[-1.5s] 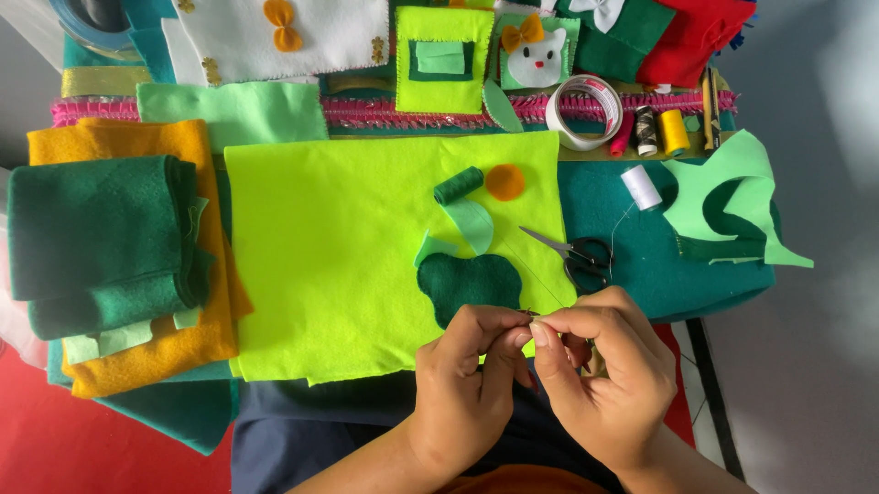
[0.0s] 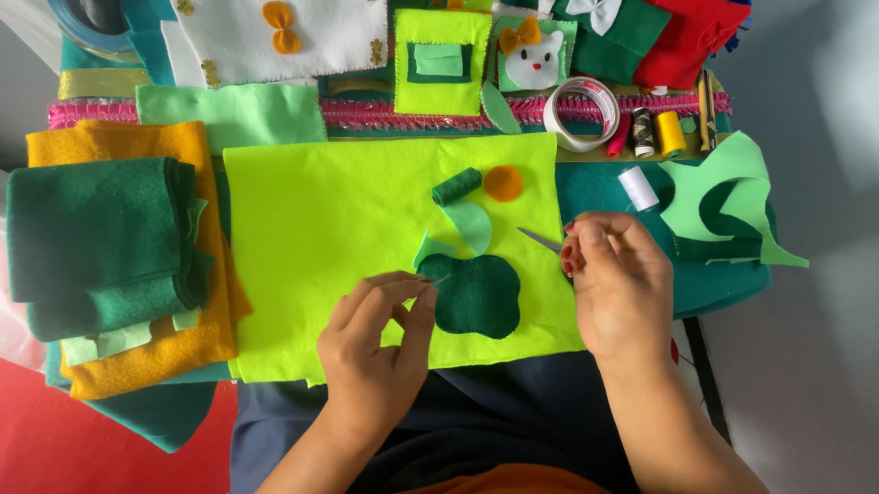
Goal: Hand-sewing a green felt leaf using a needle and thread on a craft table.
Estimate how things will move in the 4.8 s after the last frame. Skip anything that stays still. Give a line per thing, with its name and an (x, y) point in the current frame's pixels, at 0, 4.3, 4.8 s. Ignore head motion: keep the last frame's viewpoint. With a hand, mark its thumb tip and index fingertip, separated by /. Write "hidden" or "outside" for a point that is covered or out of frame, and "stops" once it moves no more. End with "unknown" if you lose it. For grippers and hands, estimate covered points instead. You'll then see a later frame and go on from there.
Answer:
black-handled scissors: (549, 244) (741, 178) (636, 206)
right hand: (587, 231)/(583, 228) (713, 205)/(753, 188) (422, 266)/(416, 219)

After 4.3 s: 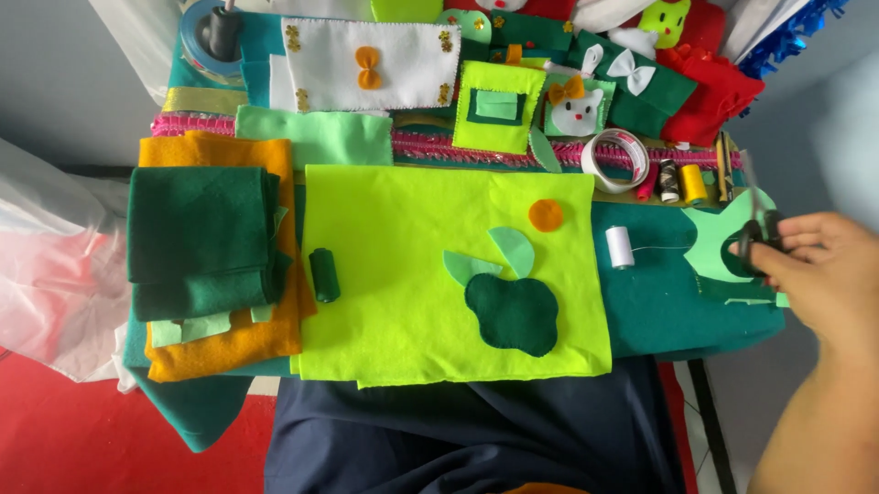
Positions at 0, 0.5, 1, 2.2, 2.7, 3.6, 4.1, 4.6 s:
green thread spool: (324, 274) (324, 274) (454, 221) (682, 218) stops
black-handled scissors: (755, 226) (658, 245) stops
needle with green thread: hidden hidden hidden (505, 167) (390, 208) (481, 388) (413, 368) (373, 362)
right hand: (731, 248)/(766, 236) (466, 284)/(463, 241) (470, 246)/(451, 235) (604, 321)/(572, 339) (705, 247)/(721, 219) (572, 305)/(525, 297) (629, 270)/(568, 258) (624, 268)/(562, 252)

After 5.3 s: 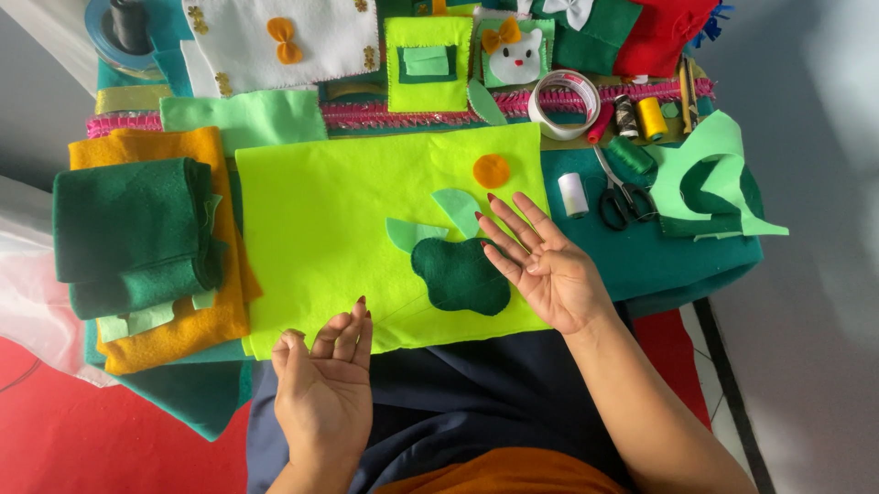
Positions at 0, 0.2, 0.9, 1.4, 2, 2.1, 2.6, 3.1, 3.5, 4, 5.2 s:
needle with green thread: (293, 338) (273, 345) (236, 354) (217, 357) (211, 357) (209, 356) (208, 358) (207, 360) (201, 361) stops
left hand: (290, 334)/(303, 346) (271, 341)/(281, 351) (238, 347)/(243, 354) (220, 353)/(224, 360) (212, 356)/(215, 363) (211, 356)/(215, 365) (207, 358)/(212, 365) (205, 360)/(210, 367) stops
right hand: (525, 268)/(513, 196) (525, 267)/(513, 198) (531, 245)/(506, 208) (558, 232)/(558, 228) (515, 259)/(516, 257) (521, 253)/(524, 251) (513, 256)/(511, 247) (516, 248)/(518, 247) (513, 251)/(516, 247) (484, 252)/(490, 248) (503, 244)/(503, 243)

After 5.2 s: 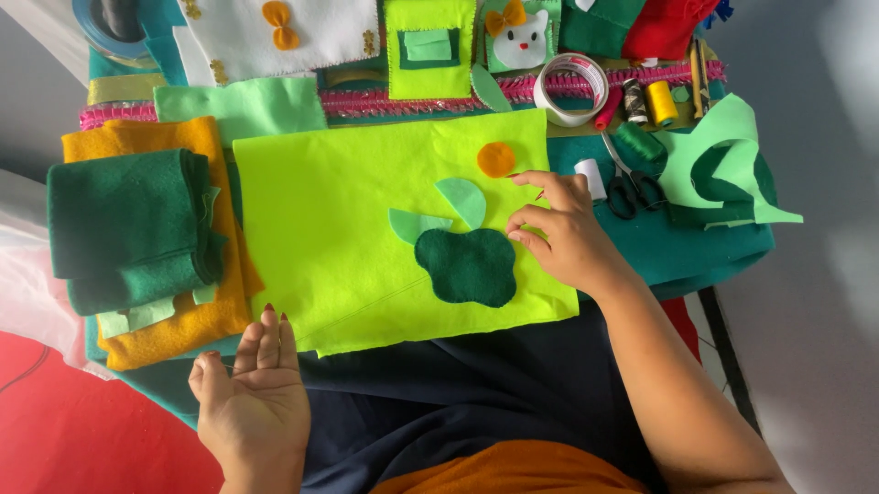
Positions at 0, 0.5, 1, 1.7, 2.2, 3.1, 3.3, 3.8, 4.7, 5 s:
needle with green thread: (203, 357) (202, 358) (200, 359) (199, 360) (184, 379) (290, 402) (288, 407) (289, 411) (385, 402) (542, 357)
left hand: (207, 355)/(211, 363) (205, 357)/(211, 364) (203, 360)/(206, 365) (202, 361)/(211, 367) (184, 380)/(186, 380) (502, 274)/(513, 307) (505, 298)/(510, 324) (521, 320)/(512, 346) (548, 316)/(553, 322) (542, 361)/(526, 372)
right hand: (512, 235)/(512, 235) (509, 246)/(508, 244) (513, 241)/(511, 245) (523, 234)/(517, 230) (510, 238)/(512, 240) (562, 273)/(554, 258) (535, 301)/(519, 289) (538, 303)/(532, 299) (563, 322)/(561, 318) (554, 357)/(550, 354)

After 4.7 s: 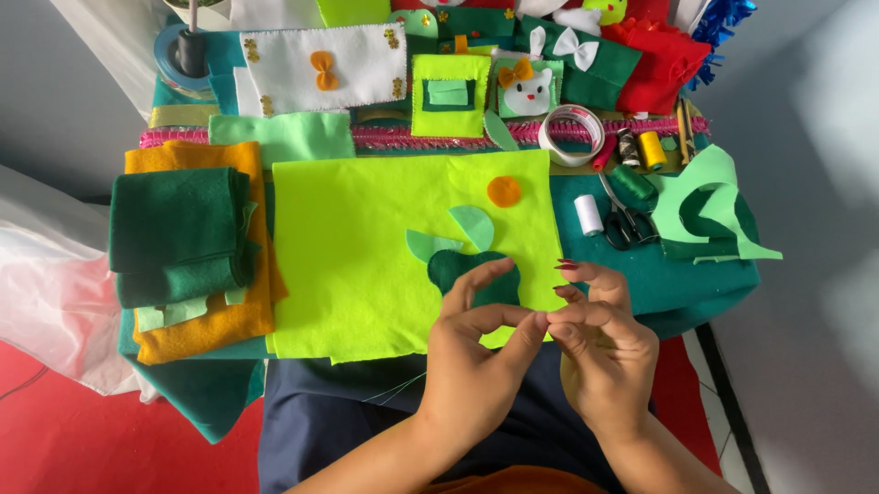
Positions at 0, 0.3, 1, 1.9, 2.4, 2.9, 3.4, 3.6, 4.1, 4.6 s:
needle with green thread: (391, 392) (535, 351) (565, 376) (553, 356) (544, 357) (526, 319) (538, 328) (589, 306) (510, 344) (531, 315)
left hand: (542, 318)/(546, 326) (535, 351)/(521, 363) (542, 387)/(542, 401) (531, 344)/(533, 373) (518, 347)/(516, 338) (516, 324)/(529, 335) (505, 330)/(513, 349) (476, 359)/(485, 379) (532, 375)/(549, 291) (519, 310)/(535, 331)
right hand: (555, 326)/(554, 323) (546, 354)/(542, 350) (574, 390)/(572, 386) (573, 344)/(559, 356) (568, 348)/(558, 349) (552, 303)/(540, 284) (578, 297)/(574, 292) (741, 243)/(738, 249) (540, 343)/(530, 340) (534, 310)/(528, 296)

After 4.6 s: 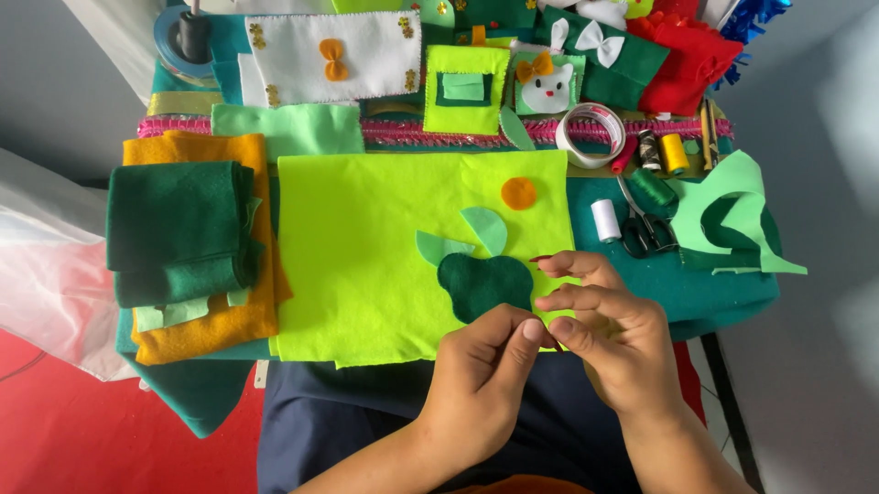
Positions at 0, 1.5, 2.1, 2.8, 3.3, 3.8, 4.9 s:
needle with green thread: (547, 329) (569, 355) (547, 381) (562, 389) (553, 366) (564, 370) (483, 348)
left hand: (536, 325)/(550, 346) (561, 364)/(560, 360) (547, 385)/(557, 423) (544, 398)/(563, 419) (543, 363)/(543, 374) (555, 367)/(561, 349) (467, 317)/(470, 328)
right hand: (550, 323)/(544, 309) (588, 360)/(576, 356) (574, 386)/(572, 390) (604, 361)/(580, 400) (572, 355)/(548, 363) (571, 347)/(551, 363) (509, 378)/(493, 399)

